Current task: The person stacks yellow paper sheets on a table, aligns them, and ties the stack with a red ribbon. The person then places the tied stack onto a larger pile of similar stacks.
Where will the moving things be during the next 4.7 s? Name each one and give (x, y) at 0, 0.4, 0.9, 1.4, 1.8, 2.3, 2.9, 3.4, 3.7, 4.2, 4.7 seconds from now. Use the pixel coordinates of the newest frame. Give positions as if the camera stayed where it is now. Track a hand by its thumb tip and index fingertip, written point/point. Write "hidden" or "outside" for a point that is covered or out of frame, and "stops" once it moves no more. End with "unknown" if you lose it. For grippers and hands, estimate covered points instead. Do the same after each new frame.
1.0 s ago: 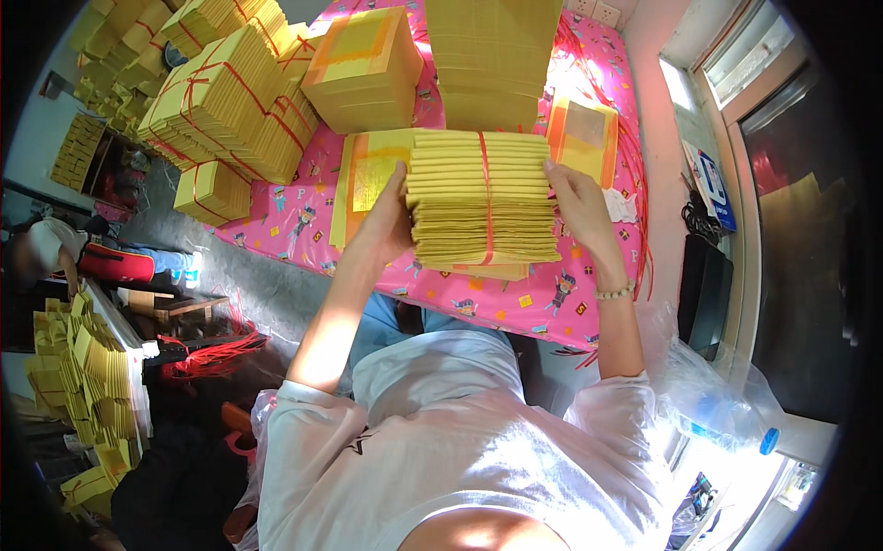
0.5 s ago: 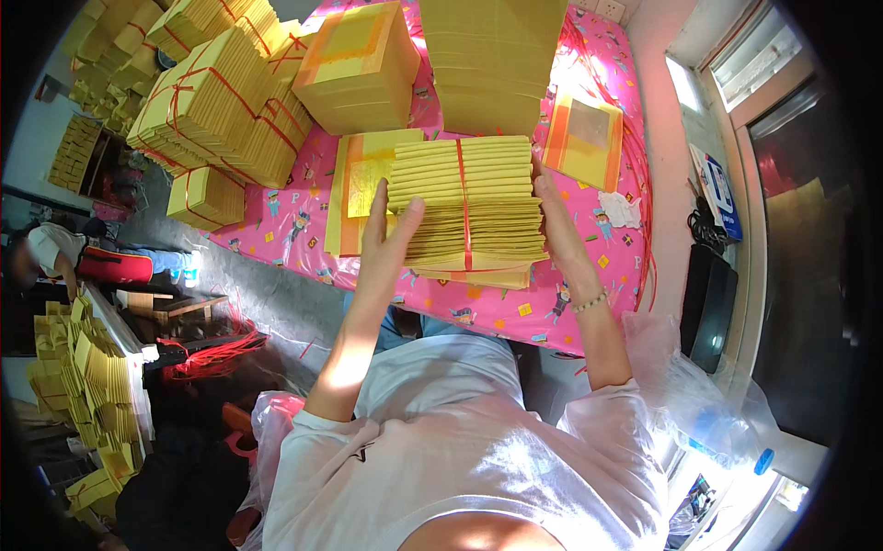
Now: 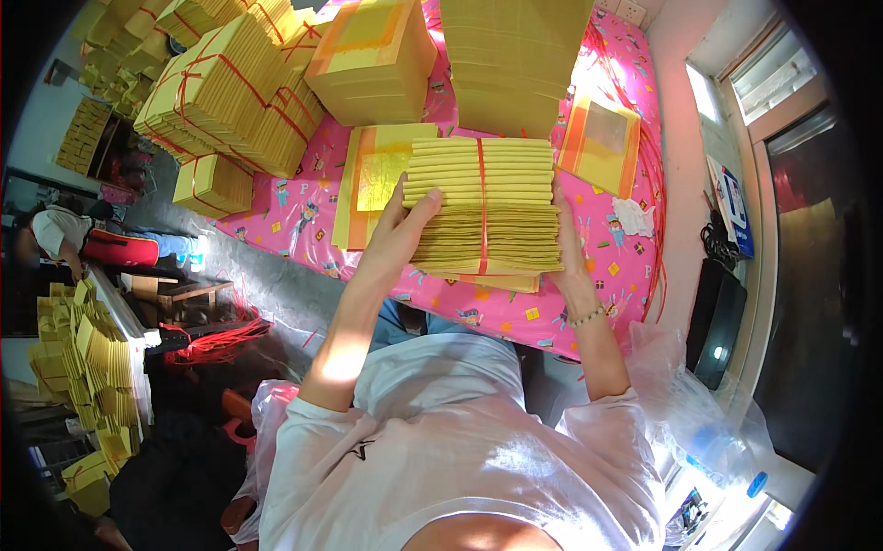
left hand: (435, 190)/(412, 177) (432, 194)/(408, 179) (435, 161)/(405, 142) (430, 138)/(408, 130) (446, 133)/(430, 119) (448, 145)/(448, 142) (442, 140)/(444, 150) (417, 143)/(430, 133) (427, 149)/(429, 136) (445, 168)/(423, 133) (406, 144)/(412, 131)
right hand: (561, 186)/(542, 170) (563, 185)/(546, 165) (551, 161)/(546, 136) (561, 133)/(533, 131) (548, 138)/(529, 125) (538, 153)/(524, 148) (546, 150)/(526, 152) (555, 148)/(525, 142) (548, 158)/(533, 146) (532, 160)/(524, 139) (554, 169)/(528, 166)

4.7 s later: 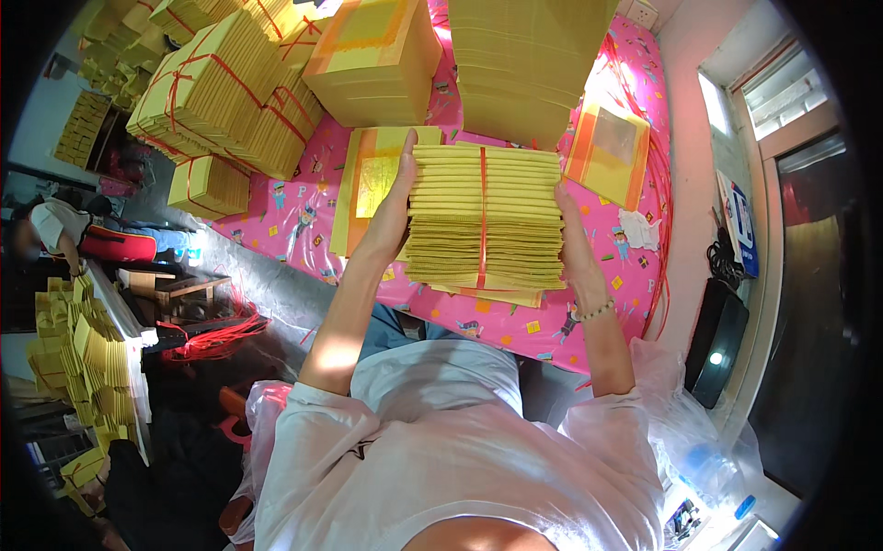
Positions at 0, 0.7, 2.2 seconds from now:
yellow paper bundle tied with red ribbon: (484, 215) (482, 214) (484, 196)
left hand: (408, 152)/(414, 136) (412, 146)/(424, 133) (418, 176)/(406, 142)
right hand: (561, 182)/(534, 175) (562, 167)/(544, 150) (578, 221)/(571, 183)

